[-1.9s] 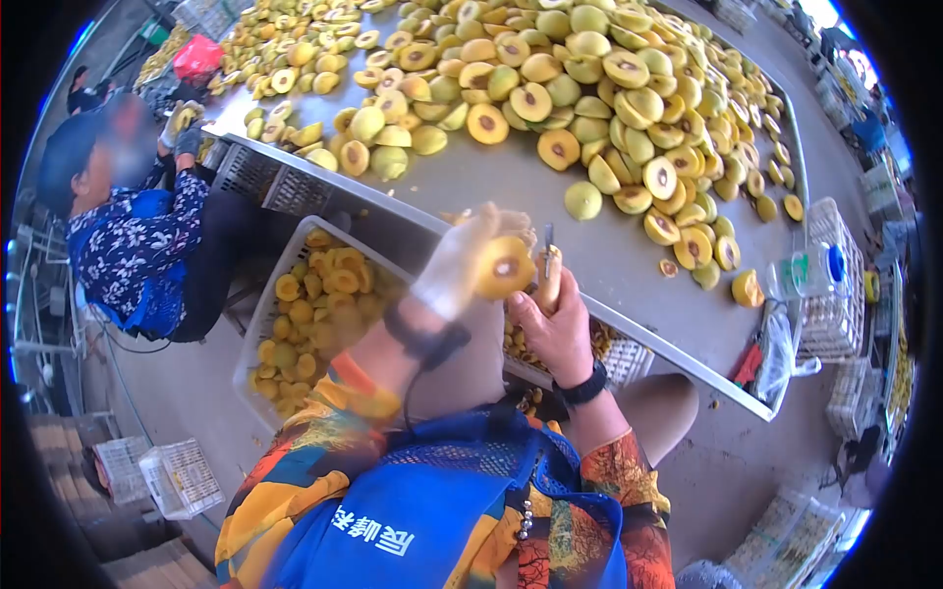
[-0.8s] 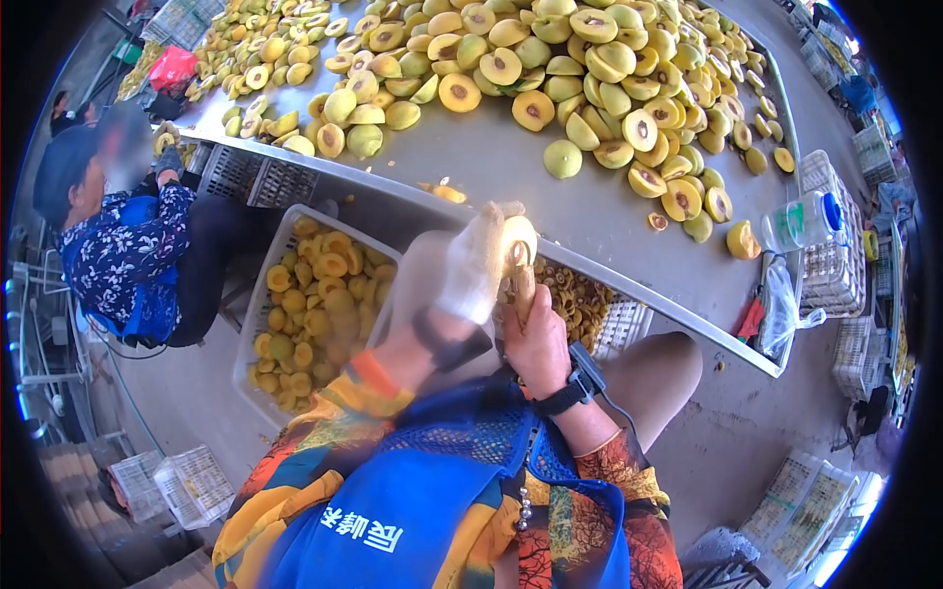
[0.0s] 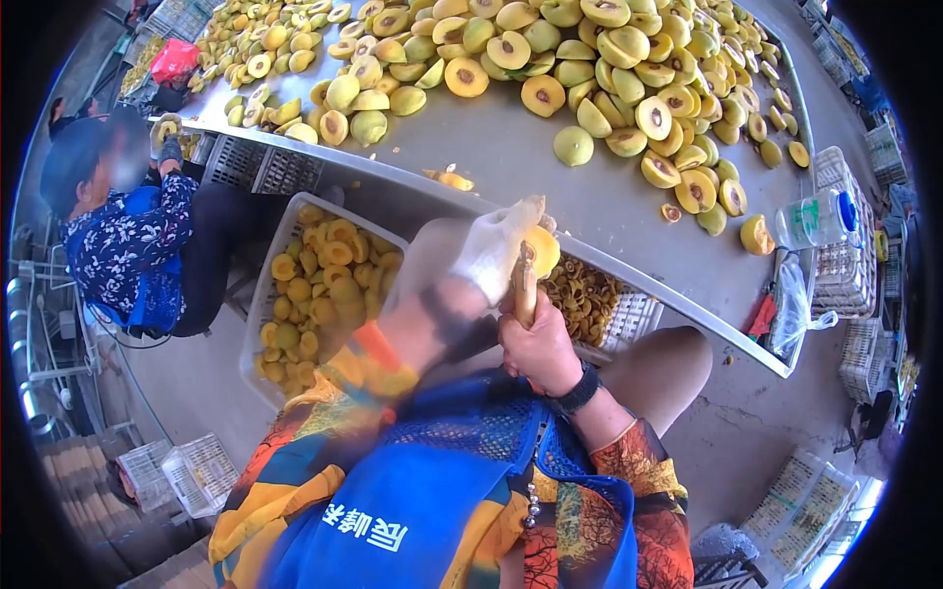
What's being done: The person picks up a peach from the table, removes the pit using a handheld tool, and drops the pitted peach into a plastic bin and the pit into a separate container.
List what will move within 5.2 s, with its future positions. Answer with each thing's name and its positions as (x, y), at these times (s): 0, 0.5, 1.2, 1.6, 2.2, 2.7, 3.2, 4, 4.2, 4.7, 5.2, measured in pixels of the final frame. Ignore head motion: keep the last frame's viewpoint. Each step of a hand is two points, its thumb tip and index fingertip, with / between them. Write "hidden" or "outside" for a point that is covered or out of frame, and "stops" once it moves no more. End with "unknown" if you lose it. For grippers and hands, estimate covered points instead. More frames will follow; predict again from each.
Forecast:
wooden-handled pitting tool: (525, 286) (529, 288) (490, 262) (538, 283) (516, 257) (537, 250) (544, 299) (621, 305) (638, 262) (588, 253) (556, 284)
yellow peach half: (538, 252) (545, 249) (430, 225) (447, 207) (470, 226) (516, 235) (396, 222) hidden hidden hidden hidden
greenish peach half: (573, 146) (573, 146) (573, 146) (573, 146) (573, 146) (573, 146) (573, 146) (586, 166) (574, 226) (558, 246) (554, 249)
left hand: (537, 203)/(544, 220) (538, 195)/(550, 215) (401, 179)/(429, 195) (434, 163)/(451, 179) (427, 174)/(472, 192) (498, 205)/(519, 205) (399, 210)/(404, 205) (620, 160)/(613, 161) (596, 181)/(573, 233) (542, 212)/(559, 215) (532, 223)/(548, 218)
right hand: (507, 318)/(507, 308) (509, 331)/(506, 313) (464, 283)/(483, 248) (507, 309)/(510, 305) (489, 281)/(507, 253) (509, 267)/(524, 255) (529, 315)/(541, 299) (599, 319)/(621, 301) (607, 269)/(620, 249) (564, 257)/(571, 254) (539, 308)/(557, 301)

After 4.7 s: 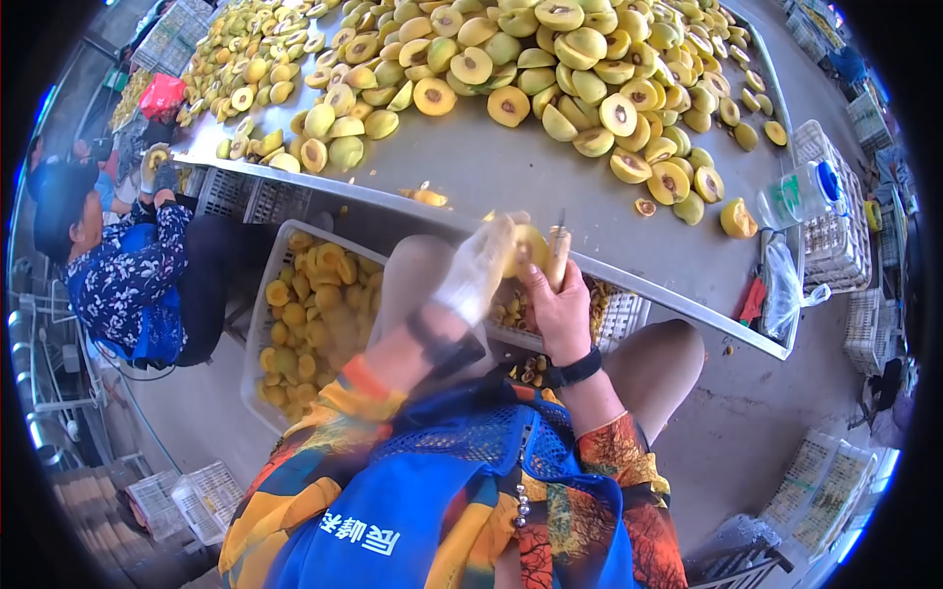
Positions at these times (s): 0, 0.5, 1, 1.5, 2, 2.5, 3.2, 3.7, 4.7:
wooden-handled pitting tool: (557, 255) (528, 288) (521, 298) (532, 282) (523, 294) (521, 303) (490, 300) (503, 296) (536, 294)
greenish peach half: (526, 250) (521, 255) (514, 261) (526, 246) (525, 261) (502, 267) (500, 263) (498, 259) (480, 205)
left hand: (504, 219)/(524, 220) (495, 230)/(514, 225) (518, 214)/(528, 242) (513, 222)/(522, 219) (531, 216)/(538, 242) (519, 242)/(518, 243) (479, 212)/(482, 233) (506, 202)/(518, 227) (449, 160)/(481, 176)
right hand: (532, 261)/(541, 257) (514, 312)/(531, 305) (514, 326)/(527, 317) (521, 306)/(533, 299) (516, 324)/(528, 313) (500, 318)/(498, 308) (474, 321)/(477, 313) (487, 340)/(487, 325) (511, 333)/(510, 320)

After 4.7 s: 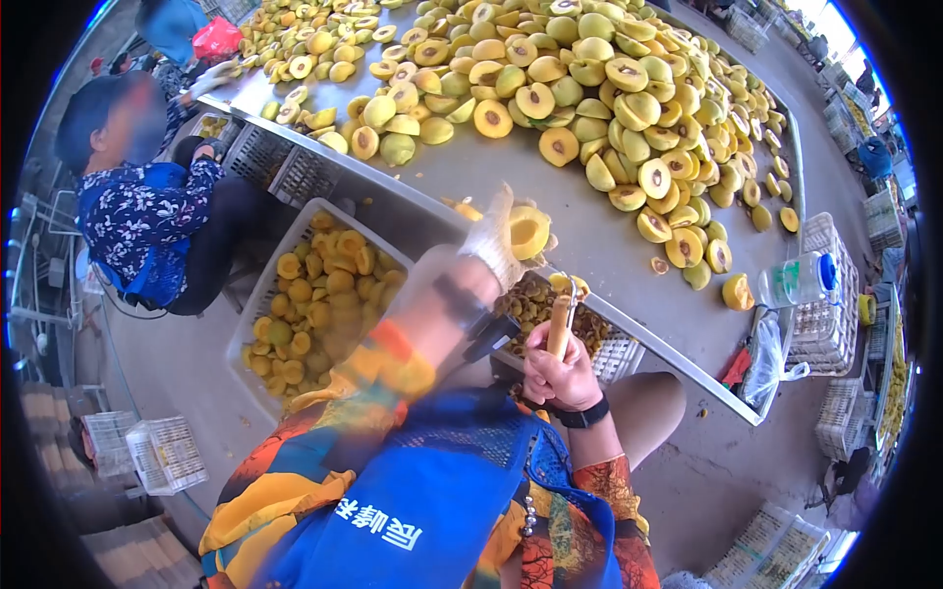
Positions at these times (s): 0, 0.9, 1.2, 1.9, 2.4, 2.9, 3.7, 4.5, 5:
wooden-handled pitting tool: (560, 322) (553, 342) (587, 337) (599, 236) (607, 261) (582, 269) (547, 308) stops
orange-yellow peach half: (492, 119) (494, 116) (496, 112) (557, 231) (546, 273) (558, 250) (549, 273) (567, 275) (567, 270)
left hand: (506, 185)/(531, 207) (502, 123)/(491, 100) (504, 115)/(487, 103) (566, 205)/(566, 198) (561, 207)/(567, 247) (538, 216)/(552, 215) (568, 213)/(581, 255) (578, 228)/(578, 244) (564, 215)/(578, 248)
right hand: (530, 353)/(531, 341) (532, 360)/(549, 347) (567, 347)/(578, 338) (570, 244)/(582, 232) (576, 269)/(585, 261) (556, 267)/(558, 269) (537, 331)/(549, 317) (525, 333)/(528, 322) (530, 344)/(524, 329)

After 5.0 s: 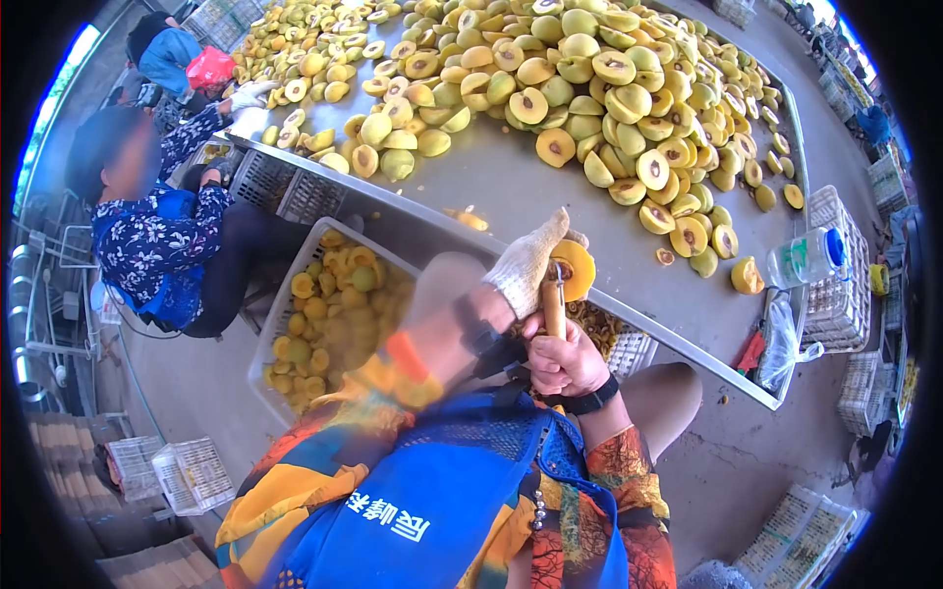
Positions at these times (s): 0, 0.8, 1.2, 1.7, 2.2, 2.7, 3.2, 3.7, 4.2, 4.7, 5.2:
wooden-handled pitting tool: (553, 306) (550, 328) (599, 314) (649, 291) (615, 305) (587, 315) (575, 329) (573, 323) (584, 326) (537, 339) (572, 294)
yellow peach half: (554, 147) (554, 146) (572, 155) (593, 272) (570, 264) (586, 280) (581, 293) (585, 288) (555, 259) hidden hidden
greenish peach half: hidden hidden hidden (517, 155) (517, 155) (517, 155) (517, 155) (517, 155) (517, 155) (514, 160) (535, 209)
green leaf: hidden hidden hidden hidden hidden (539, 168) (539, 168) (539, 168) (539, 168) (539, 168) (560, 182)
left hand: (560, 215)/(578, 247) (553, 162)/(542, 133) (570, 173)/(566, 138) (602, 294)/(615, 238) (576, 222)/(606, 247) (584, 241)/(595, 255) (611, 251)/(605, 279) (598, 251)/(598, 258) (564, 228)/(564, 227) (517, 169)/(513, 140) (534, 168)/(548, 197)
right hand: (536, 345)/(530, 331) (547, 346)/(558, 342) (582, 327)/(602, 307) (633, 281)/(624, 274) (597, 320)/(604, 312) (571, 335)/(587, 334) (561, 349)/(565, 344) (551, 353)/(551, 342) (565, 360)/(557, 346) (532, 355)/(546, 350) (557, 310)/(573, 298)

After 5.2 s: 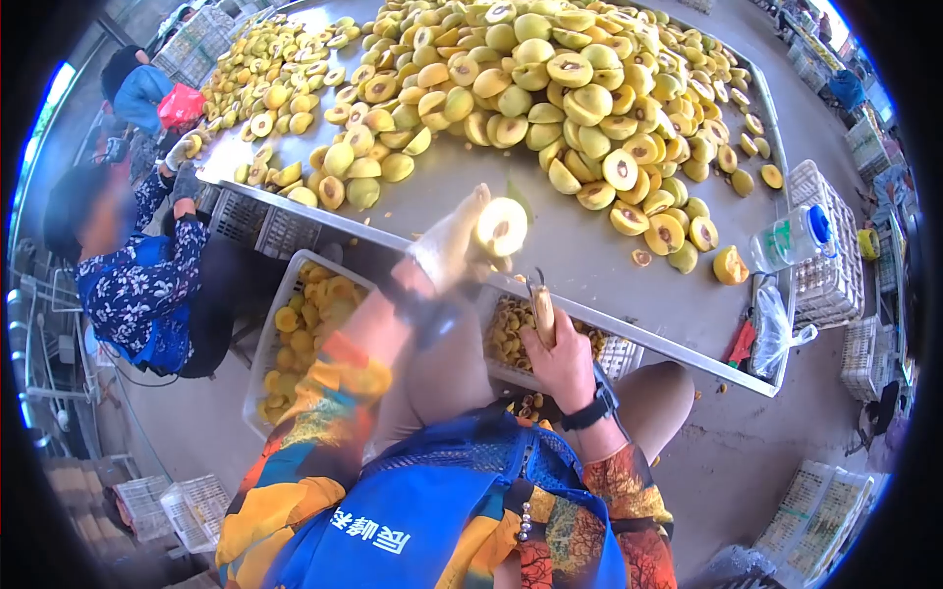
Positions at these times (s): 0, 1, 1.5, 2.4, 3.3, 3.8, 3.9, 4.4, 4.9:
wooden-handled pitting tool: (542, 312) (575, 297) (551, 309) (540, 325) (527, 327) (529, 327) (530, 325) (525, 327) (519, 331)
greenish peach half: (501, 227) (547, 279) (526, 279) (536, 290) stops
green leaf: (519, 199) (554, 263) (567, 289) stops
left hand: (488, 190)/(509, 215) (523, 258)/(543, 255) (517, 256)/(526, 252) (548, 263)/(554, 268) (534, 244)/(542, 266) (544, 248)/(549, 271) (544, 244)/(549, 267) (521, 241)/(530, 259) (516, 244)/(528, 266)
right hand: (528, 330)/(544, 315) (556, 295)/(551, 304) (534, 326)/(552, 319) (536, 351)/(547, 331) (510, 340)/(514, 335) (515, 336)/(525, 332) (514, 335)/(521, 332) (507, 338)/(511, 331) (504, 346)/(506, 338)

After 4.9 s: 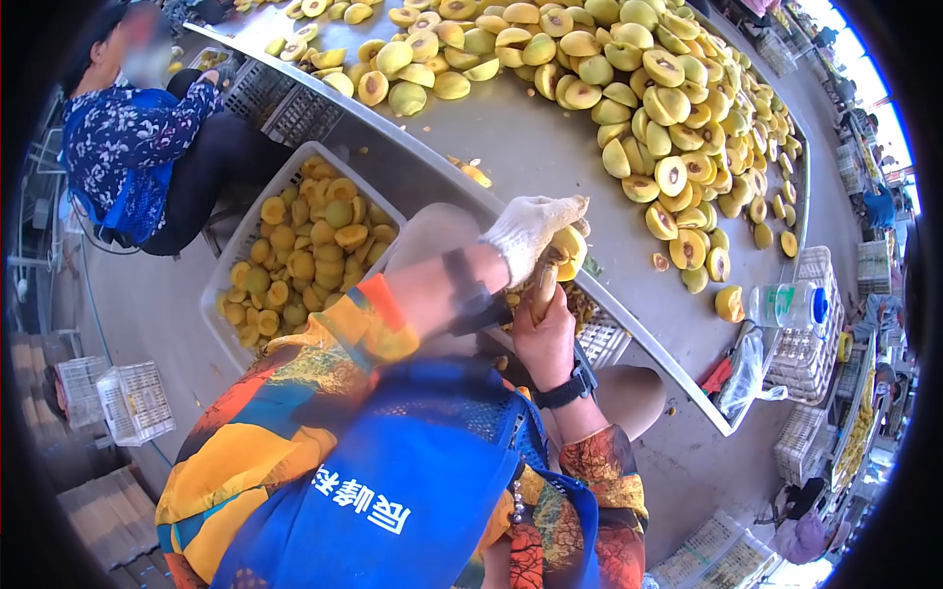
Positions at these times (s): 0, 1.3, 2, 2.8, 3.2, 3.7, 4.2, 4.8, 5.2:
wooden-handled pitting tool: (544, 290) (538, 279) (529, 283) (552, 316) (629, 284) (579, 268) (544, 278) (532, 288) (535, 294)
pale yellow peach half: (616, 159) (616, 159) (616, 159) (630, 153) (599, 210) (549, 229) (555, 237) (540, 249) (551, 263)
left hand: (581, 202)/(583, 228) (580, 194)/(581, 216) (560, 192)/(570, 216) (643, 162)/(628, 135) (612, 218)/(625, 172) (546, 193)/(569, 203) (567, 216)/(574, 212) (553, 206)/(563, 225) (570, 221)/(574, 237)
right hand: (523, 300)/(528, 293) (517, 292)/(518, 288) (504, 300)/(506, 290) (535, 328)/(552, 325) (604, 283)/(626, 275) (558, 270)/(571, 275) (530, 297)/(543, 295) (508, 304)/(514, 299) (509, 322)/(511, 307)

